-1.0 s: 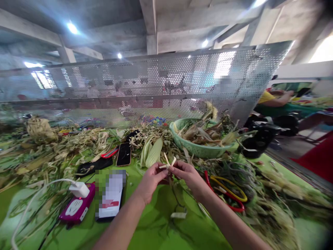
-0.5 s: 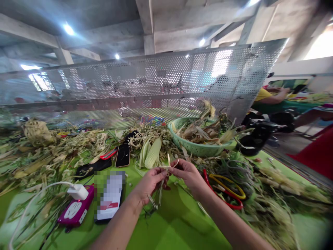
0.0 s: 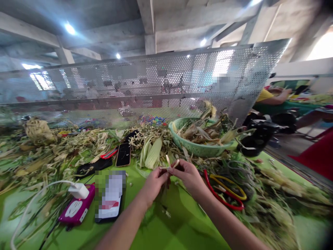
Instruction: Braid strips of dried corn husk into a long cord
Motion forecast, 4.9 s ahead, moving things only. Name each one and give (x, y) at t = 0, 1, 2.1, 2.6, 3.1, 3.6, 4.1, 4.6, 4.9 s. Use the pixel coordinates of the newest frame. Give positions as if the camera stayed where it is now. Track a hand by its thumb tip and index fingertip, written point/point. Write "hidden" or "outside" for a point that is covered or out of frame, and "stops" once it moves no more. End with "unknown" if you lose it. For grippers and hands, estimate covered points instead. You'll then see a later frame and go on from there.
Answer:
braided corn husk cord: (166, 182) (168, 182) (162, 181) (161, 180) (165, 182) (163, 181) (162, 180) (161, 177) (162, 177)
left hand: (172, 171)/(173, 171) (172, 171)/(173, 168) (165, 167)/(164, 167) (166, 166)/(165, 167) (172, 172)/(172, 172) (171, 172)/(170, 173) (169, 170)/(168, 169) (161, 164)/(160, 164) (163, 165)/(162, 165)
right hand: (168, 168)/(172, 169) (171, 165)/(172, 170) (173, 164)/(173, 158) (170, 169)/(170, 170) (174, 167)/(173, 167) (171, 167)/(170, 164) (170, 166)/(170, 167) (170, 166)/(169, 164) (171, 168)/(169, 165)

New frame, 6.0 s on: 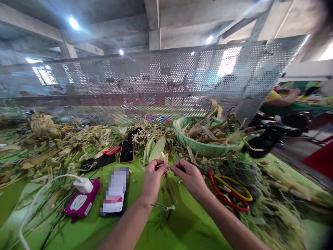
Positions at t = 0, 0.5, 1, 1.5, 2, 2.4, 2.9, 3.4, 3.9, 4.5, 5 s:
braided corn husk cord: (167, 176) (166, 174) (171, 179) (172, 181) (177, 179) (180, 178) (174, 190) stops
pale corn husk leaf: hidden hidden hidden hidden hidden hidden (181, 164) (181, 161) (178, 153) (170, 152) (177, 147)
left hand: (169, 163)/(167, 163) (167, 162)/(165, 162) (172, 166)/(171, 164) (178, 172)/(175, 168) (184, 178)/(180, 173) (189, 182)/(183, 185) (162, 158)/(163, 155) (170, 166)/(171, 163) (172, 165)/(174, 167) (172, 157)/(174, 158) (179, 150)/(179, 149)
right hand: (171, 166)/(174, 172) (171, 165)/(177, 174) (174, 163)/(174, 166) (176, 163)/(178, 166) (181, 160)/(184, 164) (181, 159)/(186, 164) (193, 155)/(190, 155) (188, 165)/(189, 169) (190, 159)/(188, 160) (178, 164)/(179, 162) (187, 157)/(187, 159)

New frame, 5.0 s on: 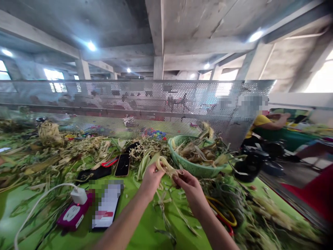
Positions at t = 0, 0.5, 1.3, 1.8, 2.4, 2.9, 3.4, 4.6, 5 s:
pale corn husk leaf: (166, 165) (159, 166) (165, 164) (177, 162) (150, 160) (162, 173) (165, 177) (170, 180) (170, 181)
red-handled scissors: (217, 219) (217, 219) (217, 219) (217, 219) (217, 219) (217, 219) (217, 219) (217, 219) (207, 212)
left hand: (168, 168)/(168, 168) (158, 169)/(157, 173) (157, 169)/(156, 175) (142, 162)/(142, 168) (152, 166)/(156, 169) (166, 176)/(166, 175) (149, 161)/(151, 159) (168, 177)/(167, 183) (166, 179)/(167, 183)
right hand: (174, 176)/(175, 177) (171, 179)/(170, 177) (178, 174)/(180, 177) (218, 163)/(222, 164) (186, 176)/(186, 173) (169, 180)/(172, 186) (181, 178)/(179, 179) (205, 195)/(205, 194) (217, 211)/(208, 197)

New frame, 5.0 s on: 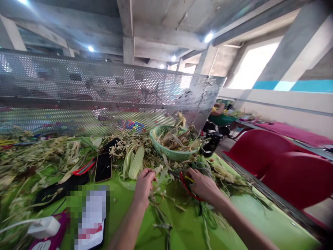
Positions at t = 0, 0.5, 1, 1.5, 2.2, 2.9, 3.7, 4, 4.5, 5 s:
pale corn husk leaf: (161, 174) (158, 168) (158, 171) (158, 173) (158, 172) (158, 171) (155, 175) (152, 170) (153, 162) (150, 162)
red-handled scissors: (188, 189) (194, 180) (183, 188) (182, 185) hidden hidden hidden hidden (187, 182) (187, 182)
left hand: (156, 173)/(157, 176) (157, 170)/(155, 173) (159, 171)/(159, 174) (161, 171)/(159, 174) (165, 172)/(158, 170) (160, 171)/(159, 170) (154, 167)/(152, 165) (143, 159)/(141, 159) (158, 167)/(160, 167) (153, 166)/(154, 168)
right hand: (196, 187)/(188, 177) (195, 185)/(187, 172) (181, 193)/(175, 181) (178, 189)/(175, 186) (162, 170)/(161, 173) (161, 169)/(164, 173) (160, 177)/(159, 174) (162, 172)/(165, 172) (161, 167)/(164, 169) (156, 174)/(158, 181)

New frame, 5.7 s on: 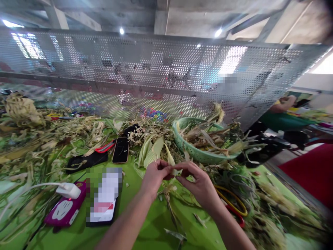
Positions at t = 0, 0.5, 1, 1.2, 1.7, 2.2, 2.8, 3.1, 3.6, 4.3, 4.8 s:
left hand: (175, 166)/(169, 167) (176, 167)/(171, 167) (176, 168)/(170, 169) (179, 168)/(172, 169) (183, 173)/(176, 171) (181, 173)/(177, 170) (177, 174)/(173, 172) (180, 172)/(176, 172) (181, 172)/(177, 173) (177, 173)/(173, 171) (180, 170)/(180, 174)
right hand: (179, 176)/(175, 168) (180, 172)/(178, 171) (177, 174)/(177, 175) (177, 172)/(178, 174) (179, 172)/(181, 172) (183, 170)/(182, 167) (179, 173)/(178, 173) (180, 172)/(181, 173) (181, 171)/(182, 172) (179, 173)/(178, 172) (181, 170)/(181, 172)

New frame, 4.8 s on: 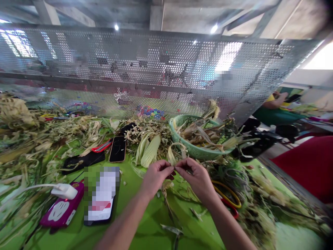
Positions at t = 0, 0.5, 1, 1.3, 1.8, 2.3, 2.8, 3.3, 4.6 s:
pale corn husk leaf: (172, 154) (171, 155) (169, 156) (175, 165) (172, 162) (174, 166) (174, 162) (178, 169) (163, 170)
left hand: (176, 167)/(176, 170) (173, 167)/(171, 170) (172, 168)/(169, 167) (175, 167)/(174, 168) (172, 167)/(170, 169) (174, 167)/(174, 167) (173, 166)/(174, 168) (177, 168)/(174, 170) (173, 168)/(168, 168)
right hand: (177, 167)/(177, 169) (175, 168)/(175, 167) (176, 169)/(174, 168) (177, 169)/(177, 169) (175, 170)/(174, 167) (178, 170)/(177, 169) (177, 167)/(175, 163) (180, 169)/(181, 171) (173, 172)/(172, 168)

